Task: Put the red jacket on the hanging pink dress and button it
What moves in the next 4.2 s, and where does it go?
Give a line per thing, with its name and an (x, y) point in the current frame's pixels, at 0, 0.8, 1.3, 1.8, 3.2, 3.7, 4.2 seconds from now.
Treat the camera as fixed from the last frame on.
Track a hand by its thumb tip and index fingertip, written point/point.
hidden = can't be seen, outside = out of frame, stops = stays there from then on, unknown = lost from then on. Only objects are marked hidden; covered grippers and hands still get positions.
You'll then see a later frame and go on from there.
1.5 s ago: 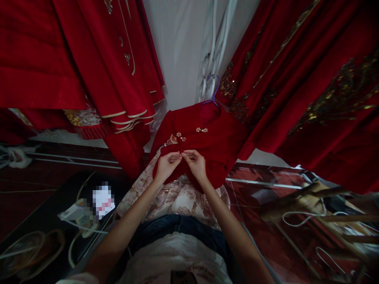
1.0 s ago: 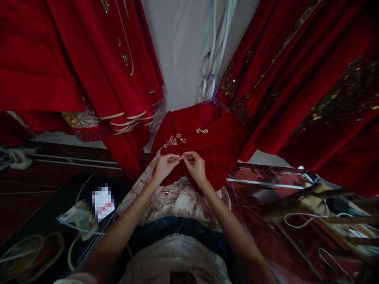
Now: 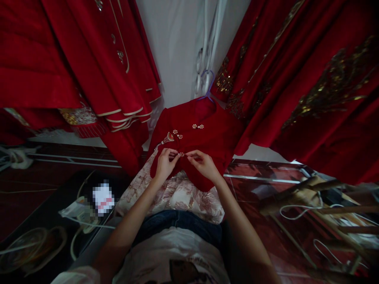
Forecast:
red jacket with flower buttons: (194, 140) (195, 142) (192, 141) (192, 140) (194, 140) (197, 115) (199, 120)
pink brocade dress: (176, 194) (176, 194) (176, 194) (176, 194) (176, 194) (176, 194) (186, 172)
purple hanger: (207, 94) (207, 94) (207, 94) (207, 94) (207, 94) (207, 94) (207, 104)
left hand: (179, 155)/(177, 154) (186, 163)/(184, 162) (179, 138)/(182, 137) (179, 138)/(182, 139) (191, 128)/(188, 128) unknown
right hand: (190, 158)/(187, 156) (185, 167)/(186, 153) (194, 160)/(191, 152) (191, 160)/(188, 151) (195, 125)/(198, 118) (223, 111)/(229, 114) (230, 112)/(231, 119)

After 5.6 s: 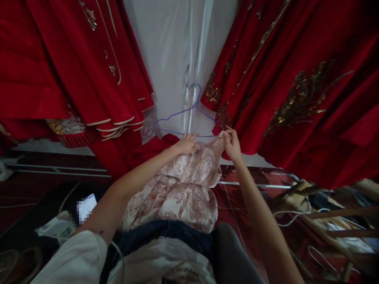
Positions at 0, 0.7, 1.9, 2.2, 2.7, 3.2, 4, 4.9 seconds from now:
red jacket with flower buttons: (155, 148) (155, 148) (155, 148) (155, 148) (155, 148) (144, 155) (156, 146) (156, 135)
pink brocade dress: (182, 183) (181, 183) (176, 180) (175, 180) (176, 180) (176, 180) (175, 180) (172, 177)
left hand: (200, 146)/(196, 148) (198, 152)/(194, 154) (153, 132)/(152, 134) (153, 128)/(154, 128) (161, 113)/(165, 124) (159, 141)/(157, 139) (179, 122)/(177, 122) (179, 114)/(178, 116)
right hand: (227, 133)/(225, 135) (245, 136)/(243, 136) (222, 122)/(223, 125) (221, 122)/(223, 125) (219, 123)/(221, 127) (219, 122)/(221, 127) (221, 122)/(223, 125) (191, 129)/(188, 129)

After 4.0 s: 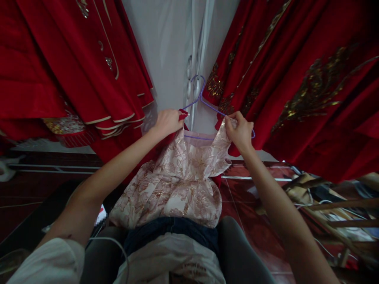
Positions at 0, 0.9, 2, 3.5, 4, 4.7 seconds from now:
red jacket with flower buttons: (159, 144) (156, 130) (197, 125) (189, 139) stops
pink brocade dress: (181, 178) (176, 174) (170, 196) stops
purple hanger: (198, 109) (194, 105) (197, 106) (197, 99) stops
left hand: (182, 118)/(179, 117) (181, 110)/(180, 111) (183, 120)/(182, 122) (182, 140)/(182, 135) (185, 142)/(187, 138) (189, 142)/(188, 141)
right hand: (226, 117)/(228, 120) (194, 124)/(191, 125) (249, 124)/(246, 119) (188, 141)/(192, 135) (192, 137)/(192, 134) (191, 138)/(191, 132)

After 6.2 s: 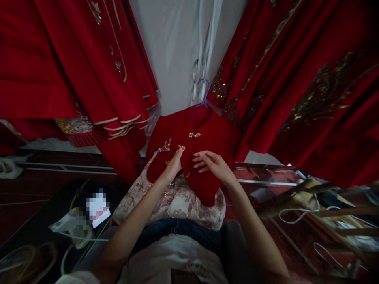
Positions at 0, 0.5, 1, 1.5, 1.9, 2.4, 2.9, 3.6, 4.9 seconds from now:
right hand: (201, 154)/(197, 155) (190, 158)/(194, 155) (180, 146)/(180, 142) (177, 142)/(176, 139) (180, 143)/(177, 141) (188, 170)/(190, 162) (188, 167)/(191, 161) (174, 162)/(173, 159) (185, 165)/(183, 163)

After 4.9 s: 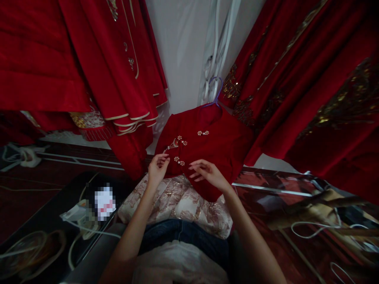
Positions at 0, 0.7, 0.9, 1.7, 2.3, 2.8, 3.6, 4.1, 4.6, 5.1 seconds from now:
red jacket with flower buttons: (198, 145) (201, 145) (202, 146) (204, 146) (207, 145) (206, 148) (211, 122) (170, 150) stops
pink brocade dress: (178, 200) (178, 200) (178, 200) (178, 200) (178, 200) (178, 200) (178, 200) (194, 180) (191, 183) (197, 183)
left hand: (170, 159)/(169, 156) (181, 164)/(182, 163) (181, 164)/(181, 163) (185, 142)/(186, 143) (208, 134)/(206, 133) (201, 129)/(197, 127) (182, 126)/(183, 125) (181, 115)/(178, 122) (194, 141)/(192, 142) (214, 150)/(212, 151)
right hand: (193, 165)/(190, 163) (196, 166)/(193, 165) (196, 166)/(194, 164) (201, 165)/(197, 164) (201, 165)/(198, 164) (206, 122)/(205, 119) (241, 122)/(243, 129) (255, 125)/(252, 126) (243, 146)/(241, 146) (268, 139)/(263, 140)

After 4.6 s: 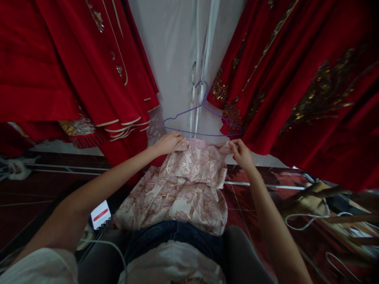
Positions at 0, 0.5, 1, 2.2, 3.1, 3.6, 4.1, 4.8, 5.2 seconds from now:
red jacket with flower buttons: (155, 161) (155, 161) (155, 161) (155, 161) (155, 161) (155, 161) (155, 152) (163, 129) (167, 145)
pink brocade dress: (182, 185) (189, 184) (188, 183) (186, 185) (183, 181) stops
left hand: (184, 143)/(183, 144) (204, 151)/(203, 152) (204, 153)/(202, 155) (206, 145)/(207, 146) (160, 128)/(160, 129) (163, 119)/(163, 125) (171, 133)/(167, 136) (180, 98)/(179, 104) (183, 129)/(179, 130)
right hand: (230, 145)/(229, 146) (253, 138)/(250, 138) (257, 131)/(253, 132) (229, 123)/(229, 125) (232, 121)/(235, 125) (230, 122)/(233, 128) (230, 121)/(233, 128) (231, 121)/(234, 127) (214, 123)/(218, 129)

